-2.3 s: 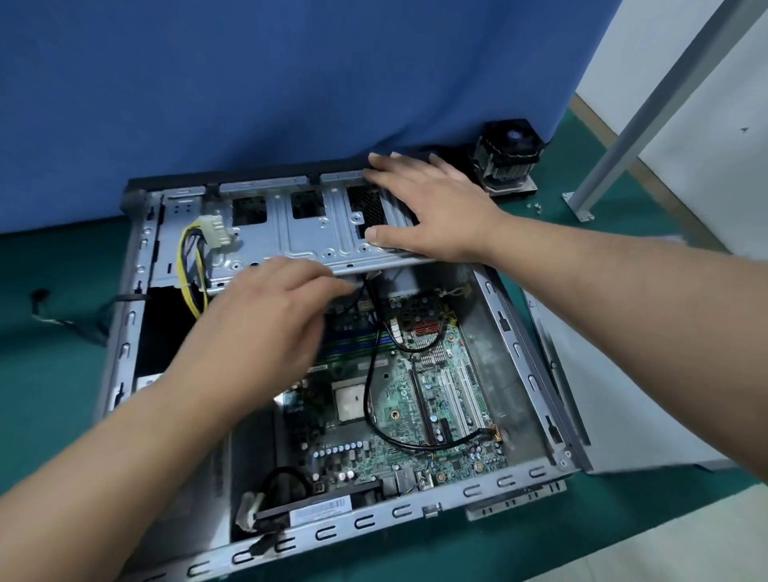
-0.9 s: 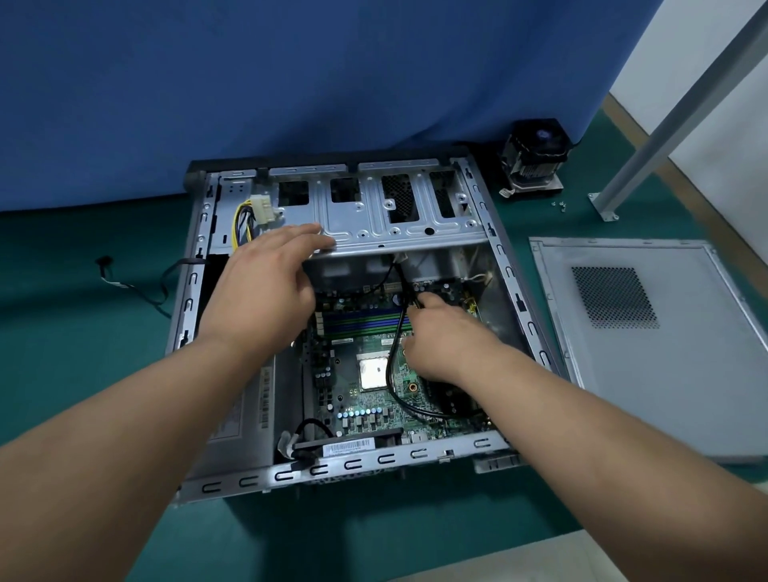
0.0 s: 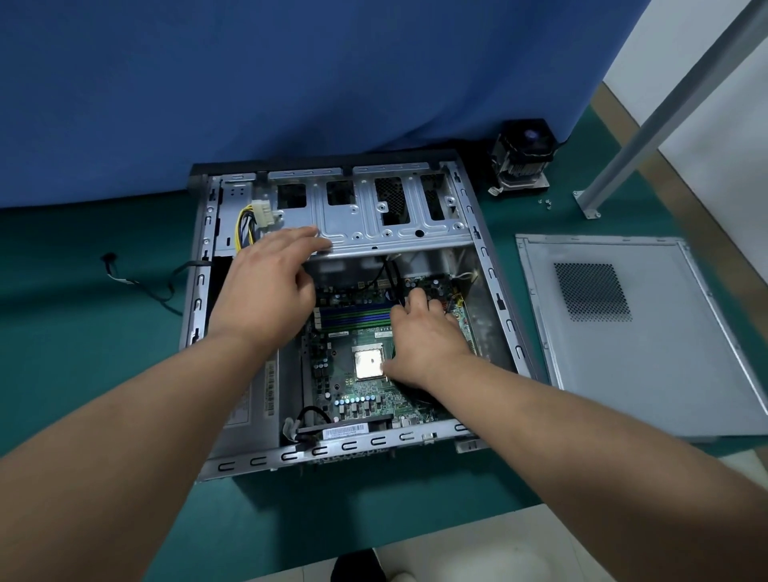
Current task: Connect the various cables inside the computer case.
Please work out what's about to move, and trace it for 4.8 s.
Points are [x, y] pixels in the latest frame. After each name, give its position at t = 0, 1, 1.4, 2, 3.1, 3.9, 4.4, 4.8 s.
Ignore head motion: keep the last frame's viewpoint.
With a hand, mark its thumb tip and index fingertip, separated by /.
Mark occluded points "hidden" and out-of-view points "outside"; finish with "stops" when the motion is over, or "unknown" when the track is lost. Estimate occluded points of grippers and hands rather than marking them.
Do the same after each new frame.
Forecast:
long black internal cable: [400, 382] [401, 330] [429, 328] [427, 330] [422, 318] [427, 333] stops
left hand: [297, 273]/[324, 240] [305, 281]/[325, 245] [362, 313]/[376, 296] [389, 331]/[411, 298] [380, 316]/[427, 312] [375, 322]/[424, 312] [363, 333]/[424, 315] [370, 337]/[416, 311]
right hand: [384, 361]/[399, 319] [404, 362]/[404, 359] [437, 352]/[437, 338] [444, 354]/[426, 346] [448, 365]/[430, 339] [471, 403]/[451, 400] [465, 405]/[445, 394] [462, 408]/[446, 384]

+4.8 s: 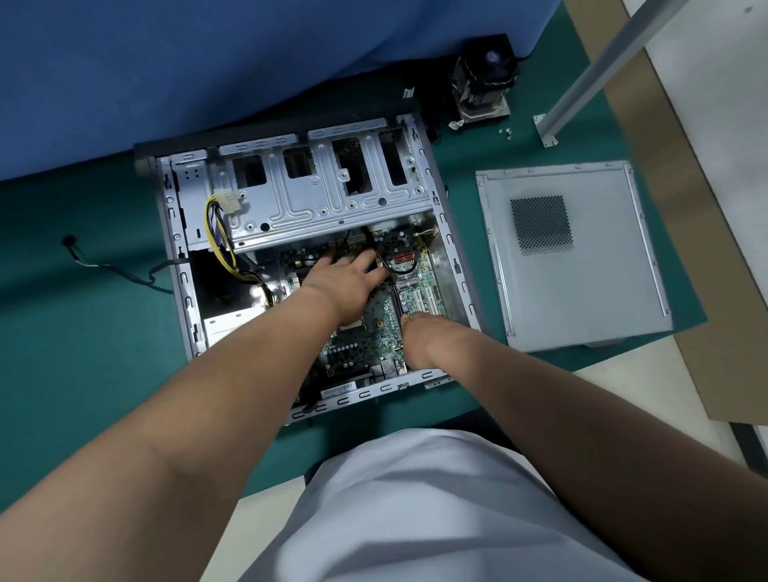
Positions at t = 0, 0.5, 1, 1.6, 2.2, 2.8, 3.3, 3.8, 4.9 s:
long black internal cable: [397, 305] [373, 258] hidden hidden hidden hidden [397, 317] stops
thin yellow and black power cable: [264, 289] [264, 289] [264, 289] [264, 289] [264, 289] [264, 289] [264, 289] [264, 289] [249, 234]
left hand: [347, 295]/[385, 265] [341, 283]/[359, 239] [339, 292]/[372, 239] [346, 293]/[376, 236] [354, 279]/[377, 238] [360, 283]/[377, 240] [261, 294]/[271, 245] [219, 267]/[182, 234] [193, 269]/[183, 260]
right hand: [428, 349]/[414, 326] [394, 292]/[379, 250] [404, 304]/[384, 259] [400, 301]/[391, 266] [398, 306]/[385, 270] [394, 316]/[389, 279] [419, 319]/[404, 302] [292, 305]/[290, 298] [258, 216]/[255, 202]

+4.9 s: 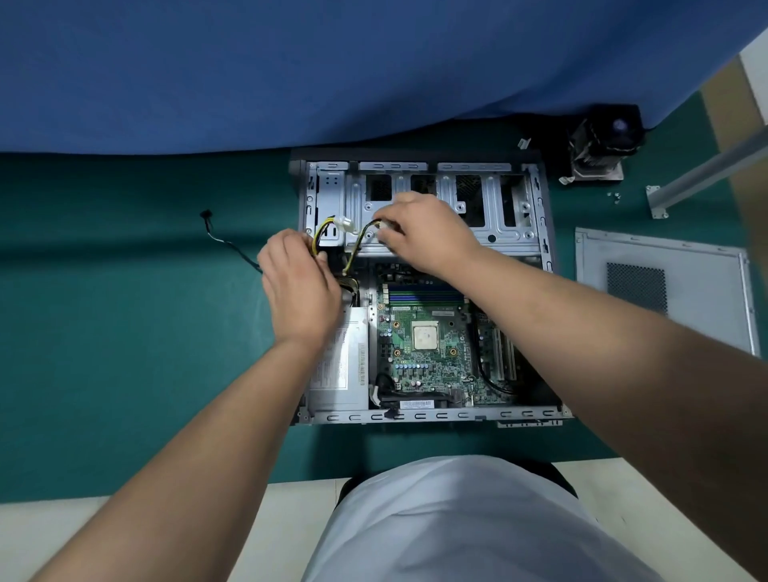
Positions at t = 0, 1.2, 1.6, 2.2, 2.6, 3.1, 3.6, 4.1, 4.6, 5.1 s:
thin yellow and black power cable: [359, 241] [416, 289] [414, 289] [409, 278] [408, 278] [408, 280] [407, 280] [407, 281] [406, 277] [408, 287]
left hand: [316, 261]/[309, 252] [359, 263]/[359, 230] stops
right hand: [382, 228]/[379, 215] [459, 294]/[452, 289] [453, 274]/[448, 268] [442, 265]/[426, 253] [442, 265]/[422, 255] [441, 269]/[425, 255] [440, 267]/[424, 253] [439, 267]/[423, 254] [438, 264]/[425, 254] [445, 273]/[428, 262]

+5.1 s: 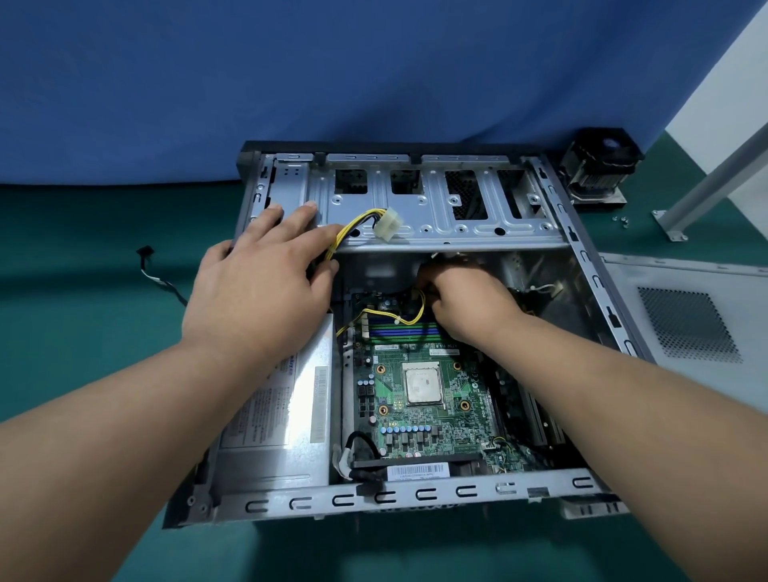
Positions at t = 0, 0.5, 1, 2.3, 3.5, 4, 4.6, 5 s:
thick yellow cable bundle with white connector: [340, 235] [353, 240] [392, 278] [405, 308] [401, 313] stops
left hand: [327, 256]/[330, 218] [333, 260]/[346, 219] [337, 237]/[344, 216] [340, 244]/[344, 214] [339, 249]/[342, 214] stops
right hand: [443, 296]/[419, 286] [404, 233]/[409, 213] [438, 260]/[436, 265] [465, 290]/[451, 282] [463, 294]/[445, 281] [465, 295]/[444, 281] [469, 297]/[443, 279] [469, 300]/[447, 284]

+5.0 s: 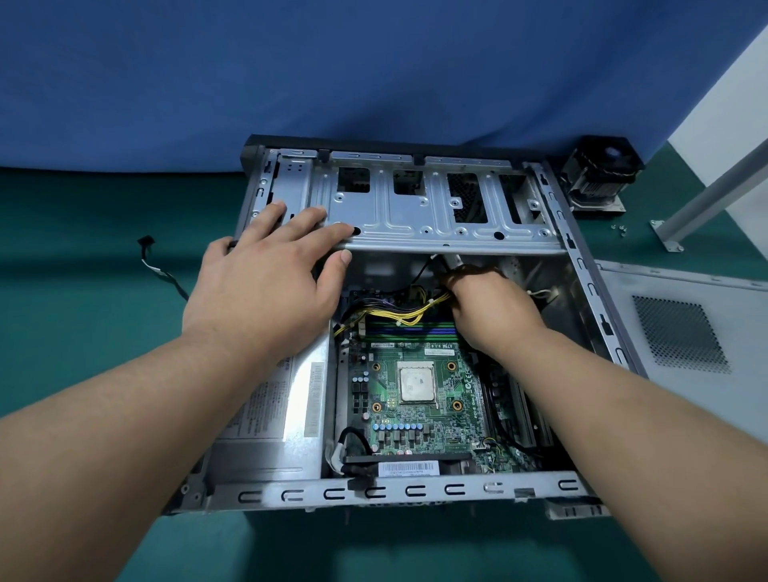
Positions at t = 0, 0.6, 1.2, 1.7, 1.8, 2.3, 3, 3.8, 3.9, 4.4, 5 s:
right hand: [465, 300]/[444, 284] [473, 296]/[461, 294] [470, 296]/[441, 268] [467, 296]/[441, 269] [468, 296]/[441, 269] [462, 296]/[439, 272] [462, 297]/[438, 264] [461, 295]/[443, 276] [463, 297]/[446, 282] [469, 313]/[455, 310] [466, 312]/[456, 296]

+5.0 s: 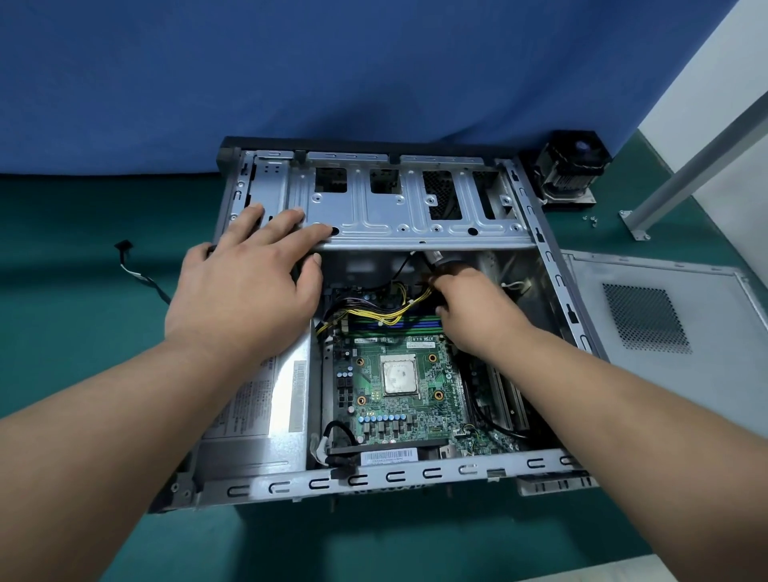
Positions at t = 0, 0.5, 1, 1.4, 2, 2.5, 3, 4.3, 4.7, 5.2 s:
thick yellow cable bundle with white connector: [380, 314] [380, 314] [379, 312] [379, 312] [371, 325] [343, 305] [343, 297] [379, 309] stops
black drive power cable with black plug: [150, 282] [150, 282] [150, 282] [150, 282] [150, 282] [150, 282] [150, 282] [150, 282] [150, 282] [144, 323]
left hand: [311, 251]/[321, 212] [310, 253]/[320, 213] [309, 252]/[321, 213] [310, 253]/[321, 214] [308, 254]/[320, 214] [307, 256]/[319, 214] [303, 258]/[320, 214] [301, 266]/[318, 221] [295, 268]/[312, 215] [247, 246]/[213, 257]
right hand: [445, 305]/[435, 291] [461, 296]/[455, 303] [455, 309]/[443, 304] [450, 330]/[444, 321] [403, 347]/[385, 313] [375, 330]/[353, 289] [368, 306]/[358, 303] [443, 338]/[434, 323] [474, 326]/[490, 341] [476, 326]/[505, 347]

